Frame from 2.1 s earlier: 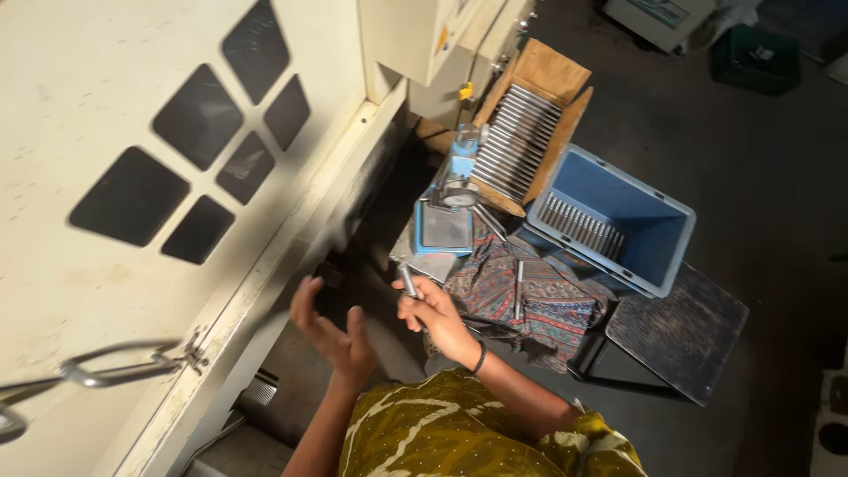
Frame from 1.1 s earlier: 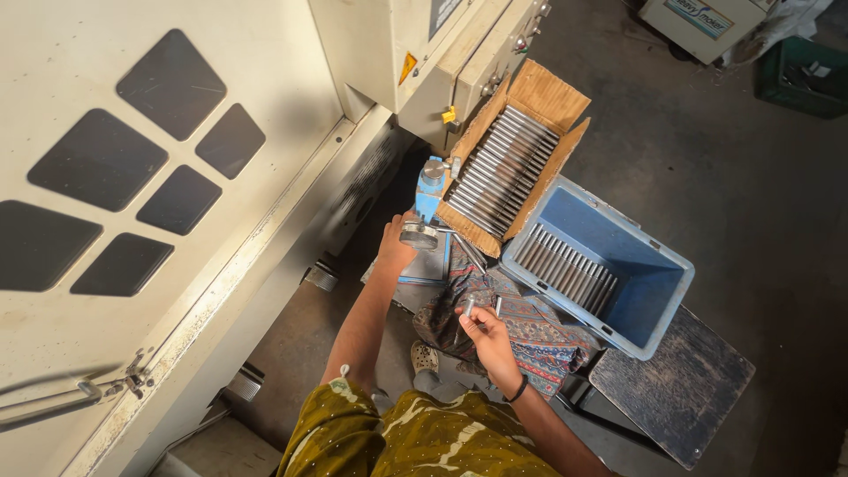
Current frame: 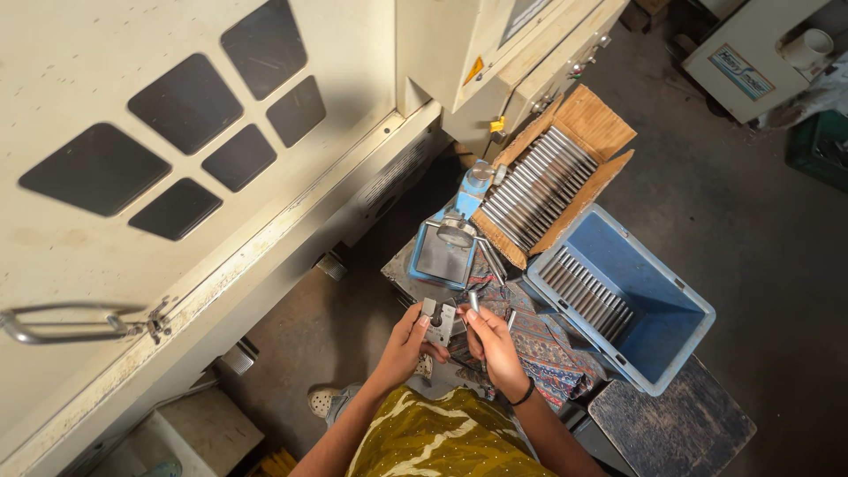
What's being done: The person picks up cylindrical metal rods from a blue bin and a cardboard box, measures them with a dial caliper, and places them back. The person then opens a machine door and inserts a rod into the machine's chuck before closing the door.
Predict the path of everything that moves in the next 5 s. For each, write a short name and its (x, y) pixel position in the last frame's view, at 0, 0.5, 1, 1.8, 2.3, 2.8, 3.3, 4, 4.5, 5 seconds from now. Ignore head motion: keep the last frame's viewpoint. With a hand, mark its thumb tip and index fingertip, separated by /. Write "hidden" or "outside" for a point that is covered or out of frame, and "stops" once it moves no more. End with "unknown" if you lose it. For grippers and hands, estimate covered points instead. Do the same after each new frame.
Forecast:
machined steel rod: (476, 310) (473, 309) (490, 311) (432, 327) (431, 350) (432, 356) (432, 350) (436, 356) (431, 391) (425, 385)
light metal slotted gauge plate: (436, 318) (401, 312) (408, 302) (416, 333) (418, 352) (418, 354) (419, 351) (422, 360) (426, 394) (420, 381)
dark metal slotted gauge plate: (444, 330) (441, 311) (470, 310) hidden hidden hidden hidden hidden (468, 317) (468, 317)
left hand: (426, 317)/(440, 307) (385, 300)/(404, 295) (406, 294)/(410, 280) (416, 318)/(426, 310) (422, 331)/(431, 317) (422, 334)/(428, 320) (424, 330)/(428, 322) (423, 334)/(433, 345) (423, 361)/(429, 378) (413, 352)/(420, 373)
right hand: (472, 312)/(459, 320) (448, 311)/(450, 319) (466, 295)/(476, 302) (451, 340)/(445, 330) (452, 353)/(453, 350) (453, 361)/(456, 357) (452, 354)/(455, 353) (452, 358)/(447, 363) (437, 391)/(433, 395) (419, 404)/(421, 399)

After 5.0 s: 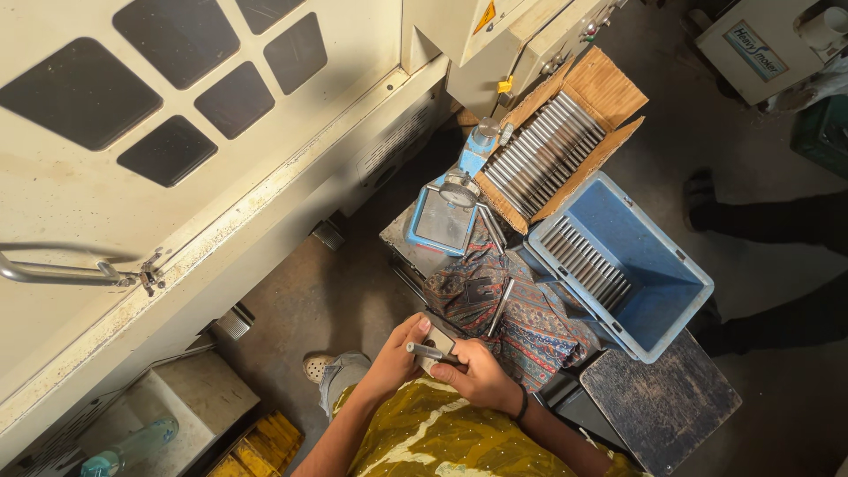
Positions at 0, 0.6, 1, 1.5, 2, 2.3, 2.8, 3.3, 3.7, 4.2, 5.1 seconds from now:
machined steel rod: (436, 354) (510, 337) (551, 349) (545, 361) (541, 348) (529, 335) (456, 333) (439, 334) (482, 344) (538, 333) (490, 245)
light metal slotted gauge plate: (435, 347) (423, 296) (477, 271) (482, 268) (482, 268) (482, 268) (482, 268) (482, 268) (482, 268) (482, 268) hidden
dark metal slotted gauge plate: (478, 288) (478, 288) (468, 283) (457, 278) (463, 286) (476, 295) (440, 325) (430, 334) (445, 321) (477, 273) hidden
left hand: (424, 322)/(429, 343) (409, 282)/(415, 295) (484, 263)/(474, 261) (478, 307)/(468, 281) (476, 303)/(468, 280) (483, 294)/(476, 290) (424, 299)/(437, 317) (424, 307)/(440, 324) (436, 300)/(443, 318) (483, 263)/(472, 255) (414, 396)/(411, 392)
right hand: (430, 371)/(431, 368) (489, 339)/(504, 359) (539, 349)/(541, 374) (533, 362)/(535, 387) (529, 351)/(532, 375) (525, 346)/(522, 351) (470, 340)/(463, 330) (455, 337)/(446, 333) (455, 343)/(479, 357) (532, 332)/(525, 327) (474, 241)/(478, 229)

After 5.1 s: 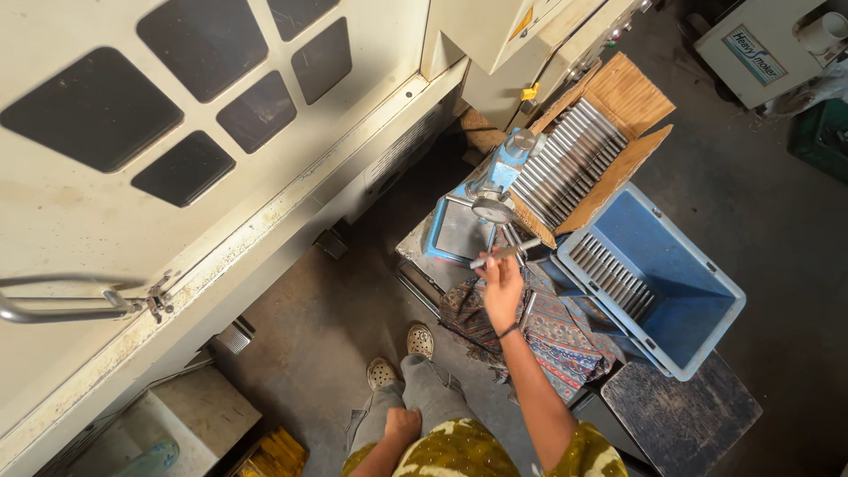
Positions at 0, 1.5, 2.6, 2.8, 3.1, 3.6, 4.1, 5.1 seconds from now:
machined steel rod: (505, 253) (493, 224) (487, 232) (486, 232) (486, 232) (486, 233) (479, 234) (579, 161)
left hand: (424, 408)/(421, 404) (419, 431)/(415, 426) (503, 297)/(482, 259) (503, 298)/(482, 261) (501, 297)/(481, 259) (500, 297)/(481, 258) (492, 295)/(478, 259) (405, 296)/(409, 282)
right hand: (489, 249)/(493, 237) (483, 226)/(483, 223) (473, 224)/(473, 221) (474, 225)/(475, 223) (471, 225)/(473, 223) (472, 225)/(472, 223) (466, 223)/(466, 219) (549, 144)/(559, 144)

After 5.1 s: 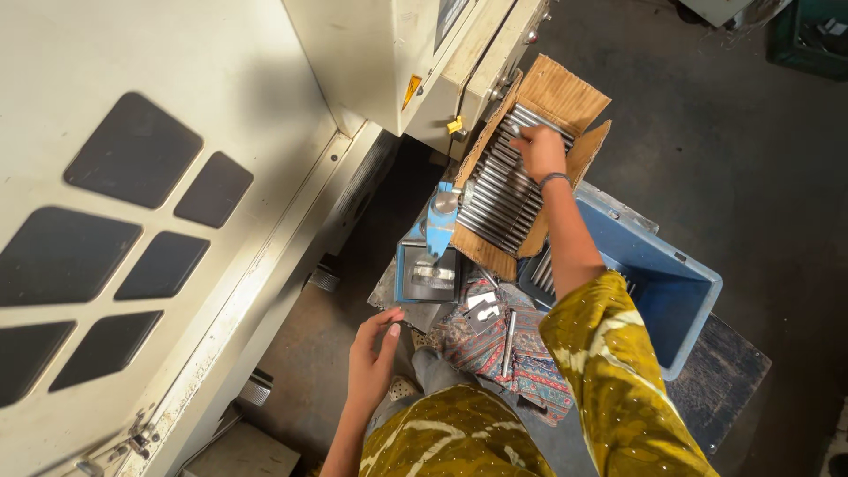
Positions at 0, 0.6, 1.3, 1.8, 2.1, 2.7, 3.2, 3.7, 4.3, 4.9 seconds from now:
machined steel rod: (509, 342) (509, 342) (527, 342) (522, 343) (484, 368) (439, 434) (515, 412) (559, 414) (550, 398) (515, 392)
light metal slotted gauge plate: (480, 301) (480, 301) (480, 301) (480, 301) (480, 301) (480, 301) (480, 301) (480, 301) (487, 288) (475, 382)
dark metal slotted gauge plate: (488, 314) (488, 314) (487, 305) (480, 326) (461, 353) (440, 427) (452, 380) (492, 302) (491, 309) (491, 309)
left hand: (394, 328)/(396, 311) (393, 330)/(397, 313) (484, 310)/(478, 293) (490, 324)/(488, 309) (458, 326)/(471, 331) (441, 380)/(460, 392) (453, 343)/(465, 347) (503, 304)/(504, 287) (472, 290)/(467, 263) (457, 332)/(463, 340)
right hand: (505, 132)/(517, 129) (523, 227)/(515, 224) (526, 308)/(511, 310) (525, 342)/(516, 337) (497, 363)/(493, 354) (462, 418)/(458, 408) (496, 396)/(509, 415) (544, 402)/(542, 421) (526, 386)/(528, 403) (512, 381)/(514, 360)

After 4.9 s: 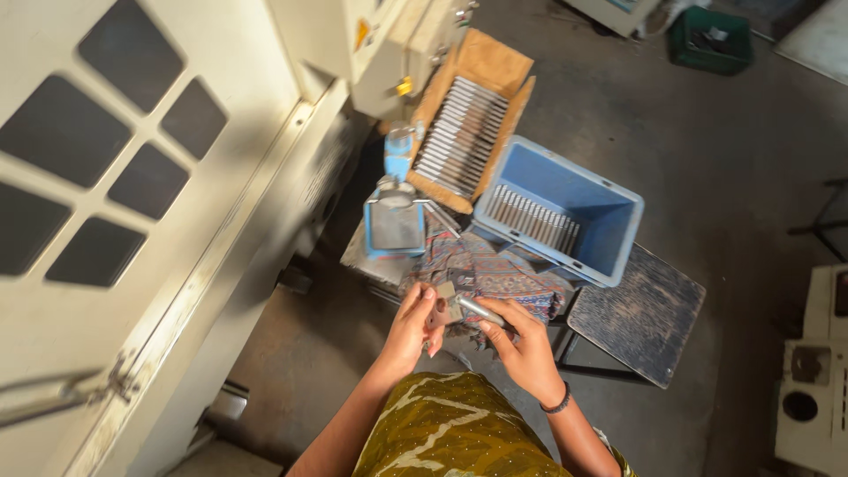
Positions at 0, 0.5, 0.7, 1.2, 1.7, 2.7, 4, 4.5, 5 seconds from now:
machined steel rod: (482, 313) (428, 342) (419, 350) (424, 365) (481, 356) (459, 275) (444, 225) (442, 220) (439, 220)
light metal slotted gauge plate: (445, 302) (407, 352) (405, 363) (421, 373) (434, 320) hidden hidden hidden hidden
left hand: (429, 292)/(436, 301) (408, 323)/(414, 334) (410, 330)/(415, 339) (421, 340)/(423, 350) (426, 301)/(430, 312) (444, 287)/(443, 271) (504, 361)/(476, 325) stops
right hand: (484, 327)/(484, 307) (439, 351)/(438, 336) (435, 354)/(435, 345) (436, 367)/(427, 365) (485, 366)/(481, 387) (457, 281)/(461, 264) (433, 232)/(434, 223) (430, 227)/(429, 218) (426, 226)/(425, 217)

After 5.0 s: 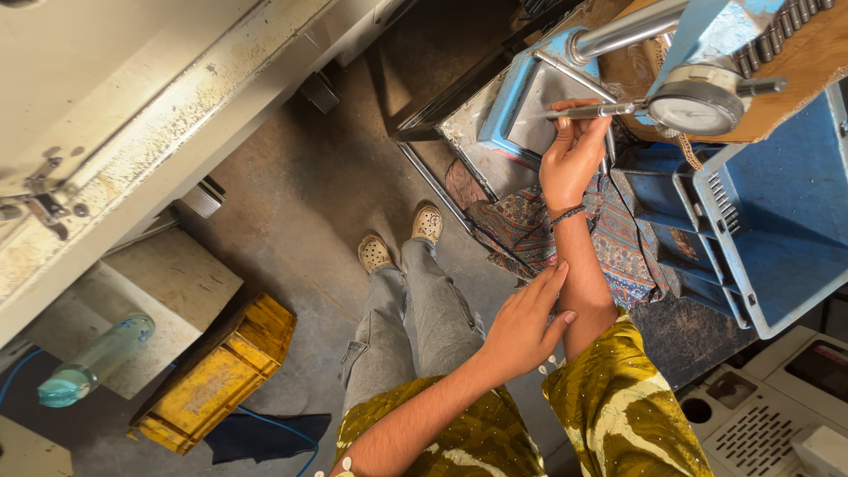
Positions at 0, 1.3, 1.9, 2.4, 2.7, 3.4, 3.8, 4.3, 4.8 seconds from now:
machined steel rod: (591, 111) outside (692, 12) hidden hidden hidden hidden hidden hidden
left hand: (571, 316)/(561, 262) (480, 206)/(486, 190) (486, 195)/(495, 175) (497, 136)/(505, 137) (414, 148)/(397, 111) (98, 439)/outside (315, 303)/(248, 202) (608, 240)/(612, 218) (637, 190)/(637, 191)
right hand: (565, 110)/(577, 96) outside (677, 15)/(673, 8) (659, 84)/(655, 84) (435, 137)/(435, 128) (213, 223)/(179, 164) (372, 216)/(359, 198) (661, 271)/(666, 266) (691, 186)/(684, 174)

